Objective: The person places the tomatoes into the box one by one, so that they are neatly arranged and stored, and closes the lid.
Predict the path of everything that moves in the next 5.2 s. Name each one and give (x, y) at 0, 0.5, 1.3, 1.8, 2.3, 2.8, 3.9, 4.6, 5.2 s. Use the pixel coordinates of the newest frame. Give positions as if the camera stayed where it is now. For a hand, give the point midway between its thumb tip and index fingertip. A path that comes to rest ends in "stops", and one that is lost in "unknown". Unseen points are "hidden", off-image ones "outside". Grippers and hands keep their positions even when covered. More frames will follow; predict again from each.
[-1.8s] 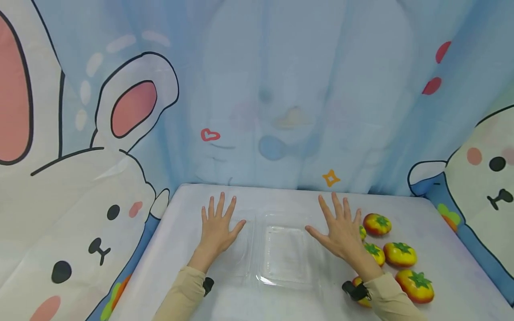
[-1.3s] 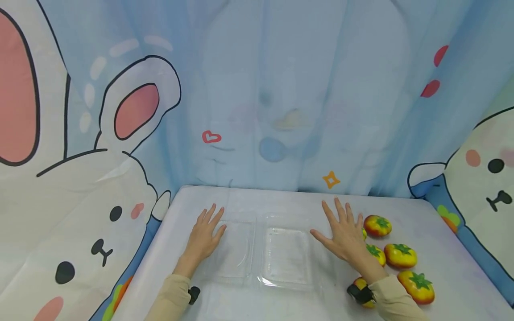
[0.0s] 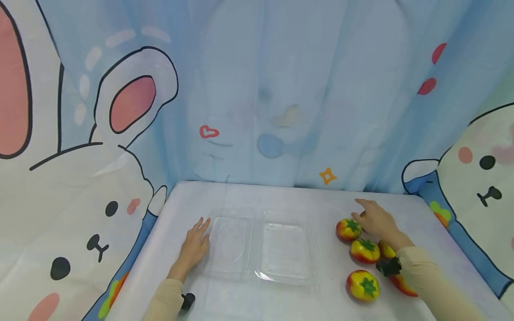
red-yellow toy tomato: (373, 221) (373, 221) (370, 221) (367, 219) (364, 218) (360, 210) (289, 208) (272, 227) (273, 228)
right hand: (365, 207) (387, 209) (388, 214) (385, 213) (383, 210) (378, 202) (307, 199) (288, 219) (290, 219)

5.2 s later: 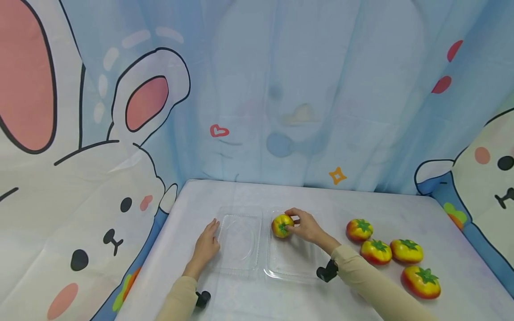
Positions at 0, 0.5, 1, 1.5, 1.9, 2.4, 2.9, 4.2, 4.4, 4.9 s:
red-yellow toy tomato: (283, 226) (283, 225) (281, 225) (285, 225) (298, 229) (298, 229) (302, 230) (284, 225) stops
right hand: (299, 219) (302, 218) (300, 218) (303, 213) (331, 199) (350, 207) (316, 230) (300, 218) stops

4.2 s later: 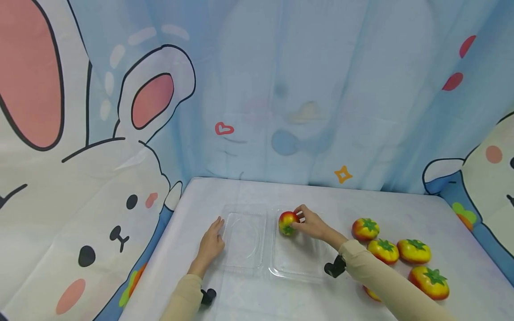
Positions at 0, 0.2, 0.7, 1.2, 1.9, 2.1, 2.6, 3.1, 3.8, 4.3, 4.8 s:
red-yellow toy tomato: (365, 229) (365, 229) (365, 229) (365, 229) (365, 229) (365, 229) (365, 229) (362, 230) (351, 218) (314, 217) (293, 235)
right hand: (306, 216) (304, 215) (306, 214) (302, 215) (307, 211) (321, 202) (370, 207) (372, 216) (360, 208) (328, 207) (304, 227)

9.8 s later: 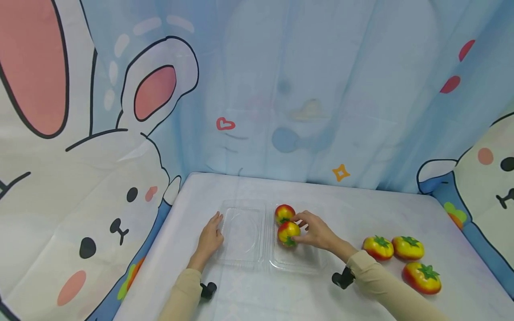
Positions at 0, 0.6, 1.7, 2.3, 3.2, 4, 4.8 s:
red-yellow toy tomato: (289, 235) (285, 233) (285, 232) (288, 231) (292, 232) (303, 231) (286, 232)
right hand: (304, 229) (301, 227) (302, 228) (303, 227) (308, 228) (319, 229) (306, 229)

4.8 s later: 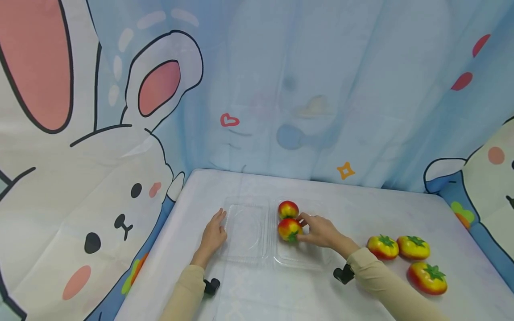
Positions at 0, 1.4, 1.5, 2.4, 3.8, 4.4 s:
red-yellow toy tomato: (383, 247) (383, 247) (383, 247) (378, 248) (299, 237) (292, 247)
right hand: (309, 227) (378, 226) (380, 228) (379, 236) (312, 230) (306, 241)

